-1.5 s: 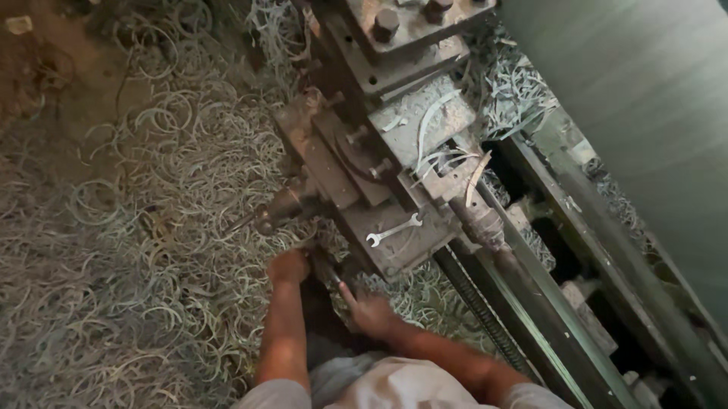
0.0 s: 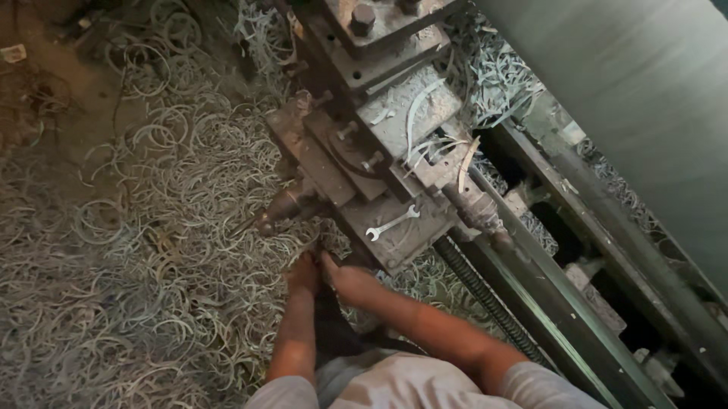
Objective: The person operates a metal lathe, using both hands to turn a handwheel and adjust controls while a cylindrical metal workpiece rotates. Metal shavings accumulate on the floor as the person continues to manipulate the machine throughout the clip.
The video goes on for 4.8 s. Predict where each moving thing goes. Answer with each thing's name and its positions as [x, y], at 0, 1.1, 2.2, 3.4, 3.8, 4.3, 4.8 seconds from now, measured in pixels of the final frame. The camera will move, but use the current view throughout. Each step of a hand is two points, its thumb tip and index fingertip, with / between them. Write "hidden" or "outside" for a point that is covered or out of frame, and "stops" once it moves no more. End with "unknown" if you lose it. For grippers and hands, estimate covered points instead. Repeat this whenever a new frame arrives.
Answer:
left hand: [318, 259]/[310, 255] [330, 282]/[319, 254] [348, 297]/[339, 289] [348, 299]/[344, 297] [347, 300]/[343, 301] [347, 304]/[343, 303] [331, 297]/[330, 301]
right hand: [342, 289]/[329, 250] [341, 285]/[334, 256] [322, 274]/[318, 254] [330, 275]/[326, 245] [343, 285]/[332, 256] [337, 283]/[324, 250] [317, 270]/[314, 241]

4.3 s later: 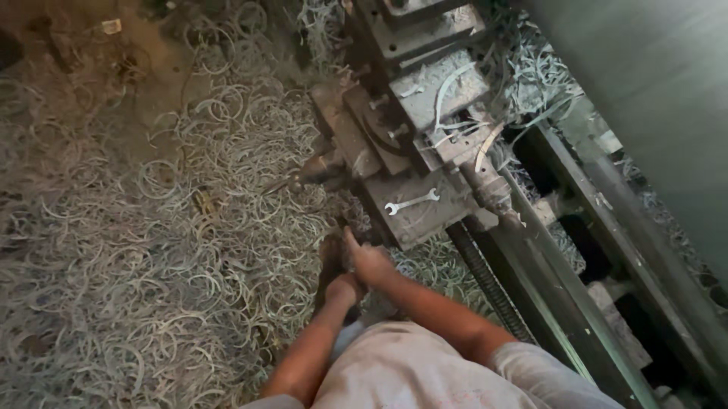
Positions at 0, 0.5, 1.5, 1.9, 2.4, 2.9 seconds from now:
left hand: [364, 283]/[360, 283] [350, 274]/[348, 278] [347, 263]/[340, 261] [343, 258]/[340, 261] [334, 251]/[333, 253] [335, 253]/[329, 253]
right hand: [357, 258]/[349, 225] [340, 243]/[341, 216] [337, 237]/[343, 228] [336, 243]/[343, 233] [345, 242]/[348, 231] [365, 277]/[360, 244]

